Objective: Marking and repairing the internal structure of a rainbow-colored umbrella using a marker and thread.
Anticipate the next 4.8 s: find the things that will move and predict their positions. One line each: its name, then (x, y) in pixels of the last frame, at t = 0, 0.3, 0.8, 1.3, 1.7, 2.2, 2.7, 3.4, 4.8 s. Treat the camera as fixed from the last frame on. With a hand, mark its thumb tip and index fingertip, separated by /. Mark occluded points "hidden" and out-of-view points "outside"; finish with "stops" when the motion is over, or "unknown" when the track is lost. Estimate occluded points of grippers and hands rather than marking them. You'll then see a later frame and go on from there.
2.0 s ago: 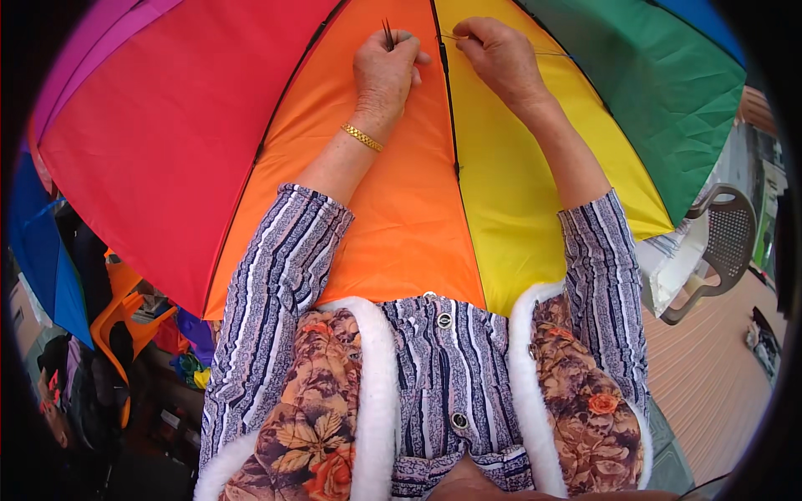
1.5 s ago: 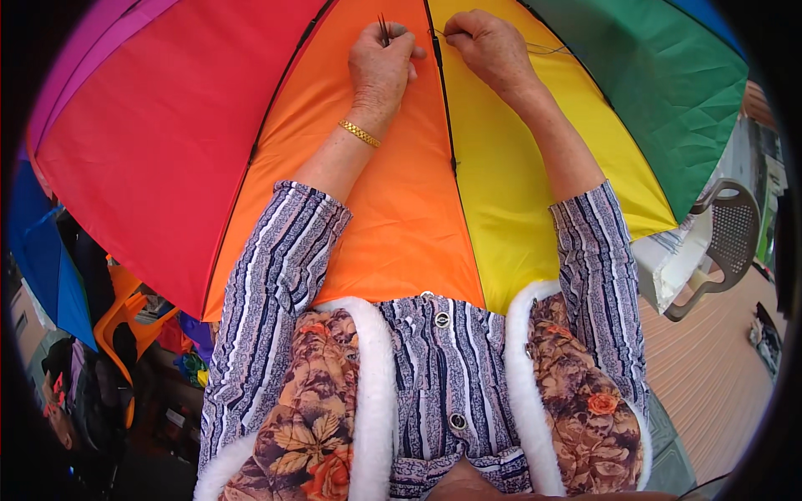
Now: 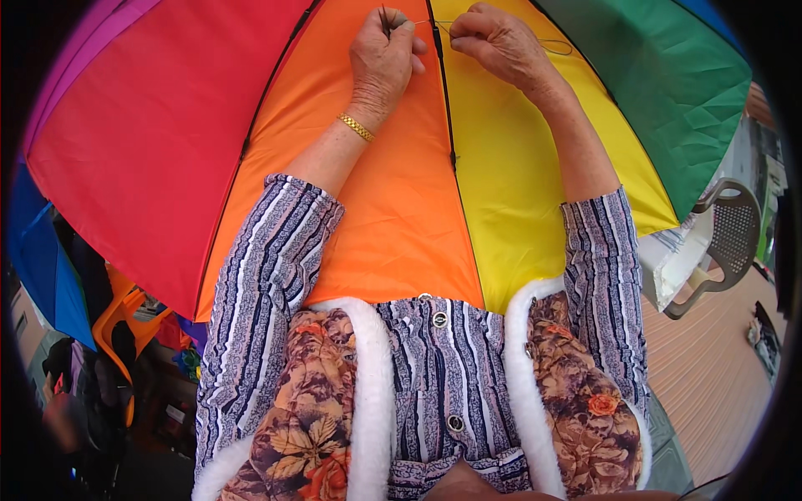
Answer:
rainbow umbrella: (399, 135) (399, 135) (399, 135) (399, 135) (399, 135) (399, 135) (437, 123) (450, 120) (471, 121)
black thread snips: (386, 26) (399, 16) (402, 15) (405, 14) (442, 13) (419, 11) (450, 19) hidden (500, 16)
needle with gray thread: (446, 25) (447, 23) (454, 23) (450, 22) (487, 31) (465, 30) (577, 33) (575, 51) (556, 31)
right hand: (459, 40)/(462, 38) (459, 39)/(462, 36) (467, 39)/(470, 36) (466, 39)/(475, 37) (500, 26)/(504, 30) (481, 11)/(482, 17) (727, 113)/(729, 121) (511, 32)/(502, 28) unknown

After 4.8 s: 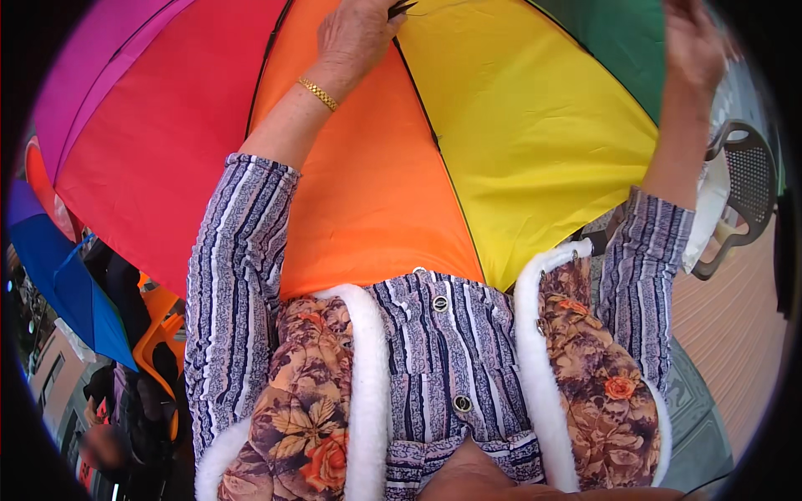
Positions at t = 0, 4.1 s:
rainbow umbrella: (382, 125) (344, 153)
needle with gray thread: (457, 3) (513, 113)

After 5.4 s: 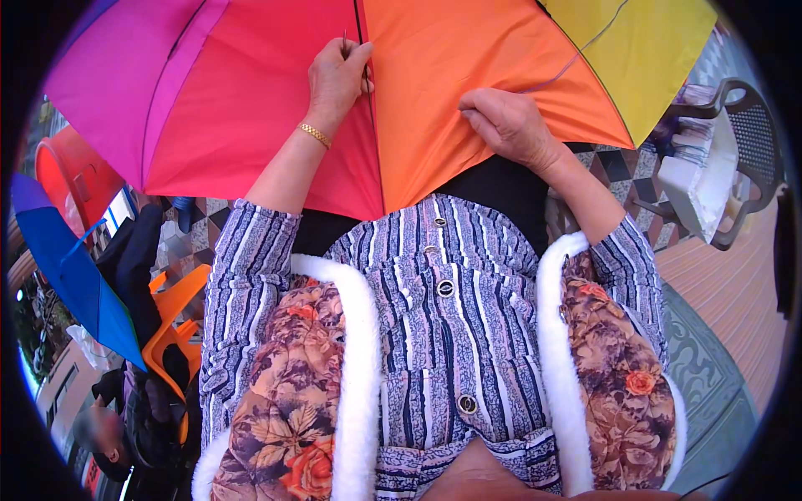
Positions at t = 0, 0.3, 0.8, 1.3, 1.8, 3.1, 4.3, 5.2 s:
rainbow umbrella: (382, 81) (384, 88) (385, 90) (387, 94) (385, 96) (378, 102) (358, 124) (376, 99)
black thread snips: (346, 50) (337, 77) (339, 82) (336, 84) (337, 82) (338, 81) (314, 103) (336, 76)
needle with gray thread: (576, 55) (577, 59) (526, 63) (515, 62) (503, 59) (490, 58) (441, 70) (481, 51)
left hand: (365, 46)/(359, 59) (350, 55)/(353, 63) (351, 62)/(355, 70) (348, 64)/(352, 69) (352, 65)/(355, 70) (357, 70)/(358, 71) (327, 89)/(332, 92) (359, 70)/(358, 73)
right hand: (469, 112)/(468, 104) (469, 105)/(466, 95) (401, 68)/(396, 65) (394, 73)/(394, 72) (387, 68)/(385, 67) (372, 73)/(382, 70) (351, 97)/(360, 93) (379, 64)/(377, 61)

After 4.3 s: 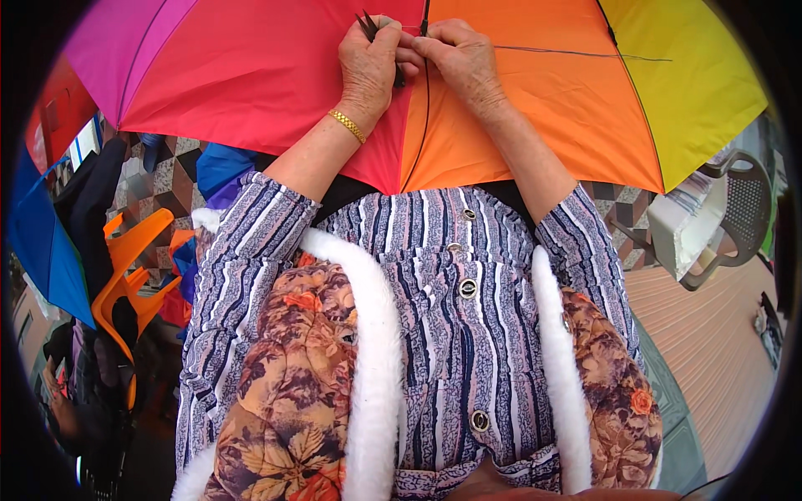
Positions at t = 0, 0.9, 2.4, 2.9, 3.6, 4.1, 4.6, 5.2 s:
rainbow umbrella: (420, 75) (452, 54) (450, 62) (450, 63) (443, 67) (417, 72) (392, 80) (396, 83)
black thread snips: (375, 35) (412, 13) (405, 21) (417, 13) (400, 22) (370, 30) (360, 34) (368, 32)
needle with gray thread: (533, 49) (578, 47) (546, 22) (547, 21) (528, 24) (488, 25) (466, 29) (467, 29)
left hand: (397, 23)/(401, 29) (443, 15)/(438, 18) (429, 16)/(432, 19) (441, 13)/(439, 16) (418, 19)/(426, 27) (390, 27)/(395, 32) (375, 37)/(378, 40) (382, 36)/(386, 39)
right hand: (418, 43)/(428, 42) (465, 17)/(462, 13) (475, 32)/(473, 28) (470, 16)/(471, 19) (464, 42)/(469, 41) (416, 48)/(421, 54) (404, 54)/(410, 61) (408, 53)/(412, 58)

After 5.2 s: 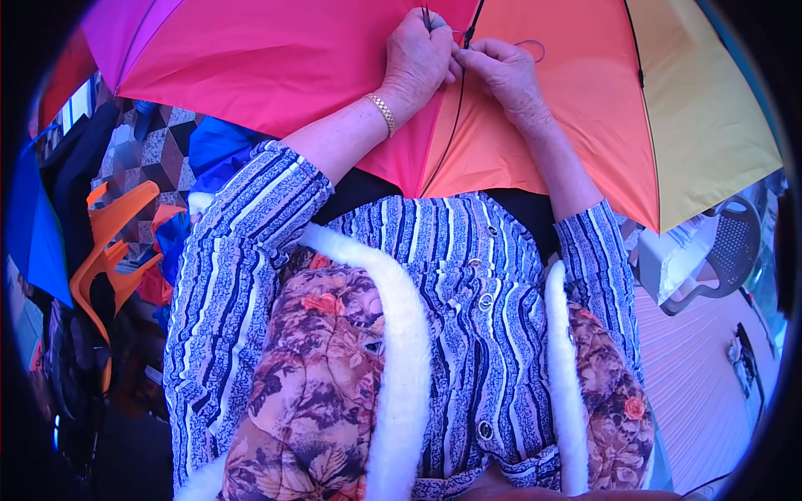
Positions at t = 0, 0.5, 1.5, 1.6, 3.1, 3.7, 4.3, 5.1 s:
rainbow umbrella: (445, 81) (446, 81) (452, 86) (454, 86) (482, 83) (489, 80) (484, 81) (490, 80)
black thread snips: (427, 23) (427, 27) (440, 27) (443, 27) (468, 20) (465, 16) (466, 21) (482, 8)
needle with gray thread: (529, 44) (531, 47) (534, 48) (537, 49) (506, 66) (542, 37) (588, 51) (575, 54)
left hand: (442, 30)/(444, 35) (441, 33)/(444, 36) (456, 32)/(456, 37) (458, 30)/(458, 36) (487, 26)/(486, 31) (489, 24)/(489, 29) (482, 28)/(479, 35) (506, 26)/(501, 23)
right hand: (464, 54)/(464, 60) (465, 57)/(465, 62) (469, 57)/(467, 62) (470, 56)/(468, 61) (530, 34)/(530, 37) (654, 56)/(655, 59) (731, 114)/(733, 123) (630, 73)/(626, 70)

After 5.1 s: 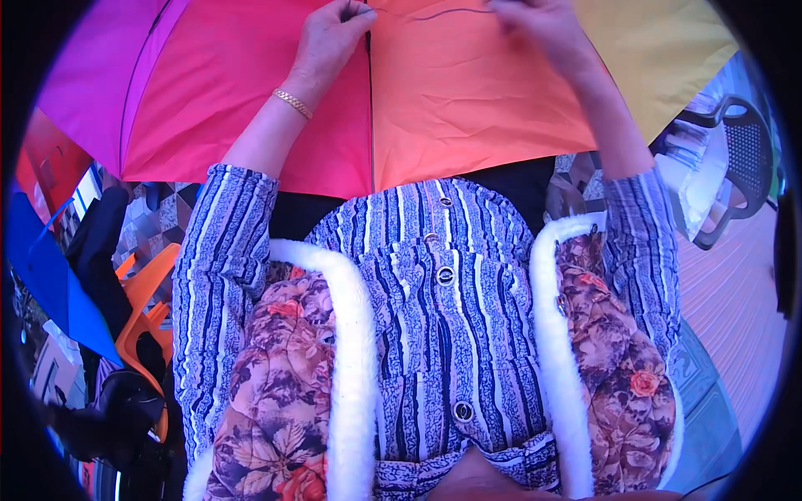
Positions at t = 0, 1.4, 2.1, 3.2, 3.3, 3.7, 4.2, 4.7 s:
rainbow umbrella: (382, 73) (377, 78) (387, 77) (392, 83) (390, 87) (385, 85) (375, 86) (375, 86)
black thread snips: (346, 11) (361, 21) (349, 17) (386, 38) (386, 43) (370, 43) (363, 45) (271, 0)
needle with gray thread: (445, 11) (495, 17) (471, 27) (499, 29) (498, 36) (540, 31) (535, 34) hidden
left hand: (376, 17)/(372, 16) (367, 20)/(356, 16) (379, 21)/(377, 23) (389, 38)/(386, 30) (387, 42)/(385, 35) (374, 44)/(370, 36) (363, 54)/(349, 44) (278, 17)/(270, 10)
right hand: (503, 1)/(497, 0) (670, 54)/(665, 43) (407, 41)/(400, 33) (629, 35)/(625, 33) (636, 45)/(632, 42) (715, 84)/(713, 74) (727, 102)/(726, 92) unknown

